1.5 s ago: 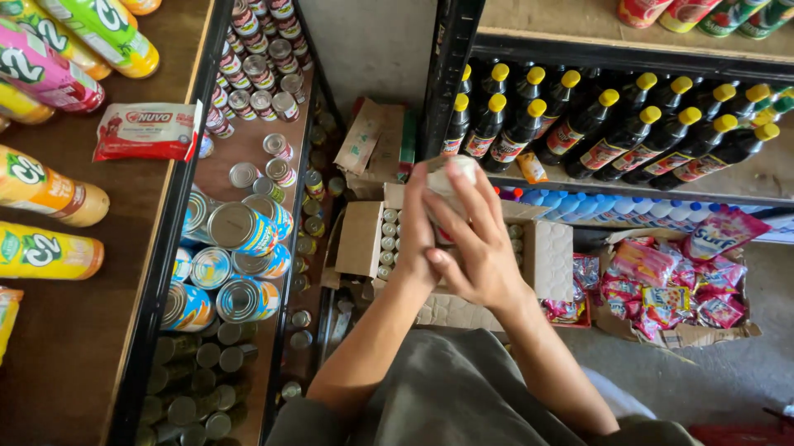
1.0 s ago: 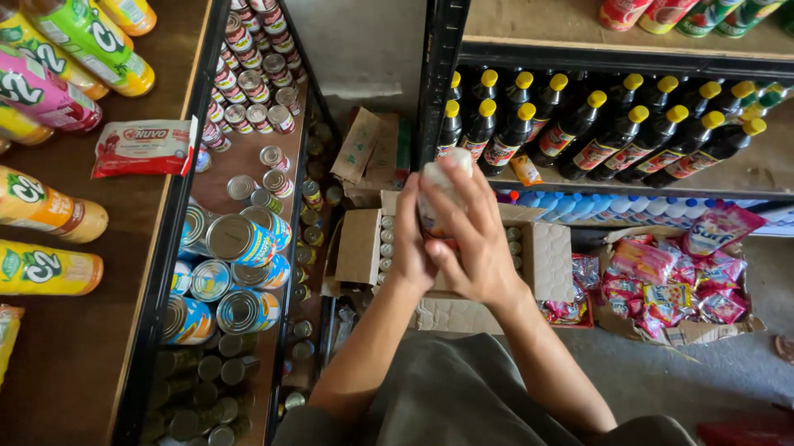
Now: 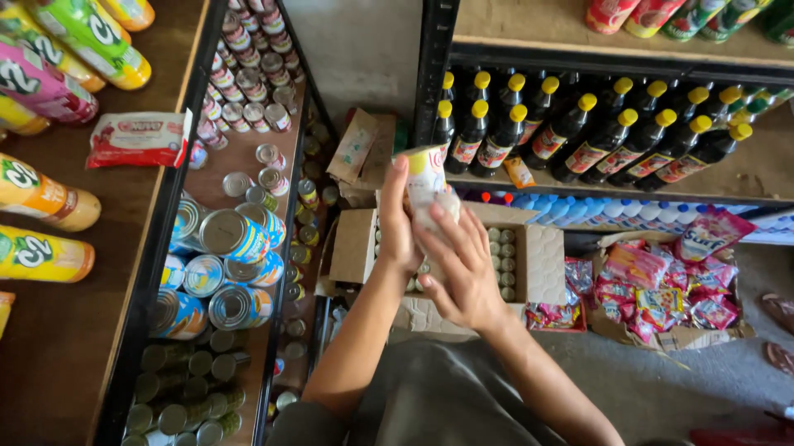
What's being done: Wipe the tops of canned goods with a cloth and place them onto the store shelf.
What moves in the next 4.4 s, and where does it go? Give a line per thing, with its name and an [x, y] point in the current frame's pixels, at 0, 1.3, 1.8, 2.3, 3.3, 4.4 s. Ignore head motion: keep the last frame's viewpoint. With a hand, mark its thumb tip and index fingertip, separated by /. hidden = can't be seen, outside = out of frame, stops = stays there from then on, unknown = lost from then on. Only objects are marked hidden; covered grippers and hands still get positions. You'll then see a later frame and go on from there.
white Century tuna can: [426, 183] [447, 181] [451, 185] [456, 198] [454, 207] [455, 197]
small white wiping cloth: [438, 207] [460, 211] [470, 189] [484, 163] [482, 174] [481, 223]
left hand: [408, 161]/[428, 160] [431, 157]/[439, 170] [443, 164]/[453, 165] [452, 163]/[471, 177] [455, 167]/[470, 167] [461, 197]/[456, 179]
right hand: [422, 282]/[417, 230] [441, 275]/[434, 227] [456, 257]/[444, 203] [458, 235]/[455, 180] [458, 230]/[464, 184] [483, 220]/[473, 208]

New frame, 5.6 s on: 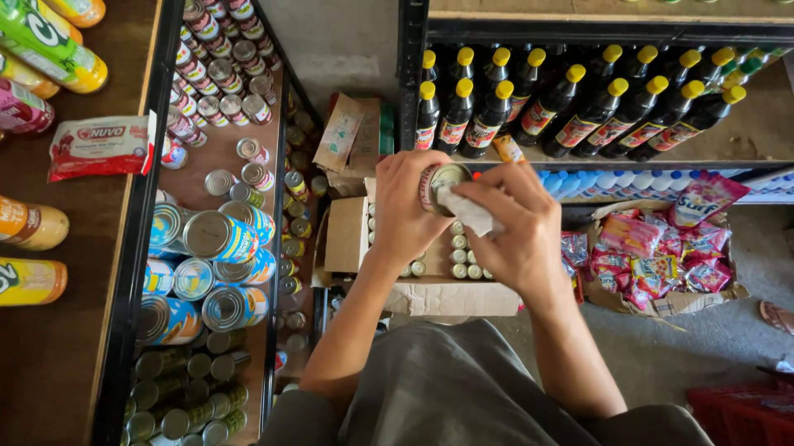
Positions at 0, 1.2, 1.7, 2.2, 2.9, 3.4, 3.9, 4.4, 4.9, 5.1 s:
white Century tuna can: [443, 187] [447, 175] [454, 160] [499, 148] [506, 48] outside outside [489, 35] outside outside
small white wiping cloth: [468, 211] [478, 211] [541, 170] [544, 147] hidden hidden outside [511, 47] outside outside
left hand: [465, 192]/[448, 163] [471, 183]/[452, 149] [486, 182]/[460, 128] [538, 184]/[496, 123] [534, 53]/[506, 11] outside [520, 14]/outside [491, 50]/[499, 6] outside outside
right hand: [460, 208]/[456, 192] [481, 217]/[475, 191] [527, 178]/[522, 163] [530, 151]/[515, 132] [512, 61]/[515, 38] outside [532, 2]/outside [497, 58]/[499, 43] [498, 5]/outside outside

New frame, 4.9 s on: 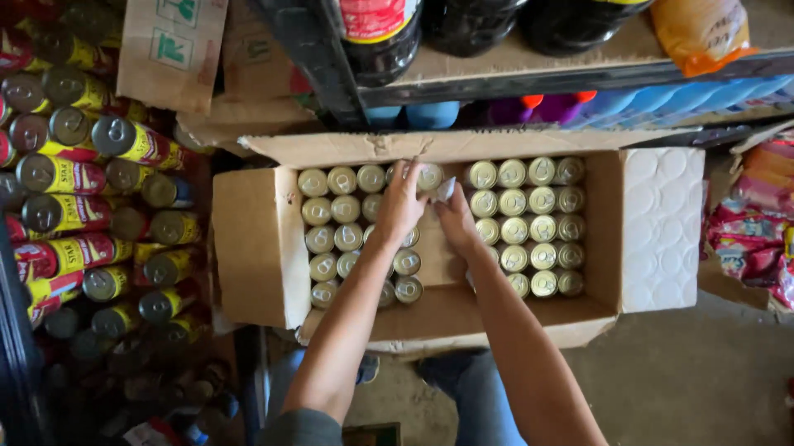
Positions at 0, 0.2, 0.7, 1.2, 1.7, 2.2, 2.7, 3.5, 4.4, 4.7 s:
white Century tuna can: [428, 178] [421, 169] [420, 220] [417, 286] [417, 286] hidden hidden hidden hidden hidden
white Century tuna can: [453, 85] [453, 85] [453, 85] [453, 85] [453, 85] [455, 97] [447, 128] [442, 362] [450, 390] [454, 390]
small white wiping cloth: [445, 190] [440, 182] [456, 176] [463, 113] hidden hidden hidden [466, 355] outside outside
left hand: [427, 197]/[424, 161] [429, 193]/[423, 162] [442, 178]/[438, 143] [444, 160]/[443, 134] [442, 148]/[438, 121] [459, 112]/[432, 83] [459, 138]/[430, 111] [425, 356]/[444, 337] [453, 419]/[452, 392] [454, 421]/[448, 392]
right hand: [437, 204]/[436, 188] [435, 193]/[434, 173] [452, 180]/[438, 165] [465, 134]/[450, 124] [433, 191]/[439, 191] [438, 217]/[440, 220] [443, 209]/[447, 208] outside/[435, 363] outside outside

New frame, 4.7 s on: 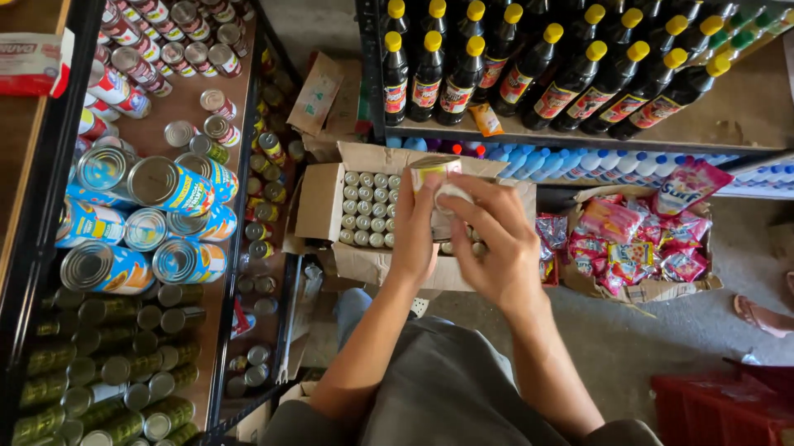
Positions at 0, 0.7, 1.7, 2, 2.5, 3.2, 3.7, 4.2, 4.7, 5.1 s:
white Century tuna can: [435, 190] [421, 171] [431, 169] [442, 163] [449, 172] [435, 160] [380, 155] [310, 107] [334, 120] [380, 119]
small white wiping cloth: [449, 198] [429, 197] [441, 172] [441, 179] [455, 163] [433, 165] [378, 138] [337, 131] [361, 138] [412, 109]
left hand: [430, 183]/[429, 164] [408, 153]/[426, 141] [416, 156]/[434, 142] [424, 147]/[443, 150] [430, 151]/[454, 153] [415, 136]/[444, 141] [371, 144]/[397, 139] [322, 110]/[354, 110] [346, 118]/[371, 114] [392, 113]/[419, 116]
right hand: [451, 213]/[439, 202] [433, 202]/[420, 203] [447, 183]/[436, 186] [450, 184]/[439, 184] [463, 170]/[453, 169] [441, 169]/[430, 170] [379, 149]/[377, 149] [349, 137]/[334, 134] [369, 145]/[359, 141] [426, 119]/[409, 112]

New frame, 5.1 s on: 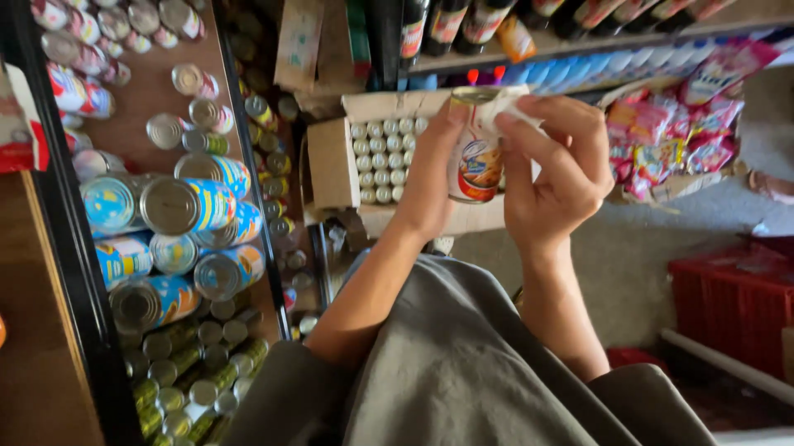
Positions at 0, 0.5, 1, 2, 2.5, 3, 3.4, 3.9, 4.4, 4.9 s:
white Century tuna can: [476, 144] [496, 127] [496, 98] [496, 137] [500, 143] [490, 106] [501, 115] [514, 156] [505, 169] [497, 149]
small white wiping cloth: [505, 110] [529, 103] [506, 114] [514, 130] [540, 99] [498, 156] [503, 168] [540, 145] [551, 145] [509, 182]
left hand: [465, 108]/[496, 102] [485, 87]/[521, 82] [491, 67]/[502, 68] [482, 97]/[503, 108] [504, 99]/[523, 71] [473, 86]/[486, 73] [487, 84]/[505, 89] [518, 123]/[528, 120] [492, 131]/[517, 124] [477, 121]/[511, 119]
right hand: [524, 120]/[505, 119] [531, 118]/[524, 120] [500, 120]/[501, 121] [522, 143]/[510, 156] [537, 110]/[526, 119] [503, 171]/[491, 173] [505, 178]/[498, 179] [539, 155]/[532, 167] [547, 160]/[542, 156] [509, 191]/[513, 193]

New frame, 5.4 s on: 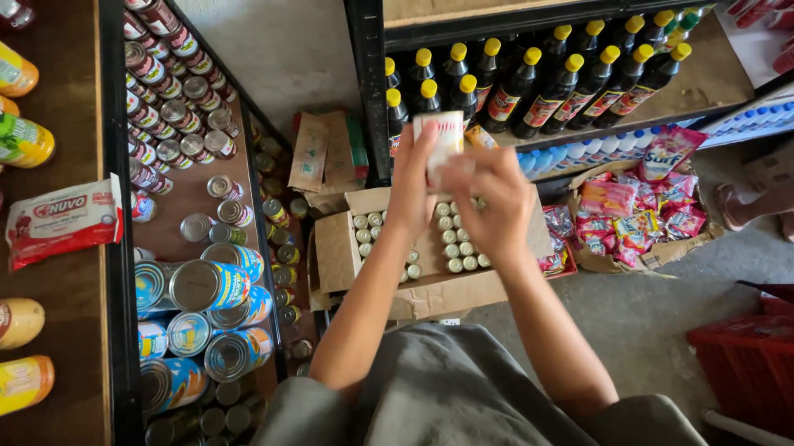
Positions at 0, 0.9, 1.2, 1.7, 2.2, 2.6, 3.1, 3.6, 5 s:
white Century tuna can: [440, 146] [434, 152] [429, 158] [435, 161] [418, 149] [413, 148] [422, 151] [430, 161] [423, 164]
small white wiping cloth: [447, 170] [443, 112] [440, 136] [439, 134] [412, 167] [409, 165] [424, 135] [441, 136] [430, 155]
left hand: [431, 132]/[437, 127] [433, 120]/[448, 118] [421, 129]/[435, 130] [426, 134]/[440, 126] [401, 130]/[414, 128] [399, 127]/[410, 131] [408, 124]/[425, 125] [419, 133]/[439, 137] [406, 142]/[417, 144]
right hand: [451, 174]/[447, 179] [446, 126]/[440, 121] [443, 142]/[437, 143] [443, 144]/[438, 141] [419, 178]/[411, 175] [417, 175]/[411, 172] [430, 138]/[427, 143] [443, 149]/[440, 144] [437, 163]/[432, 170]

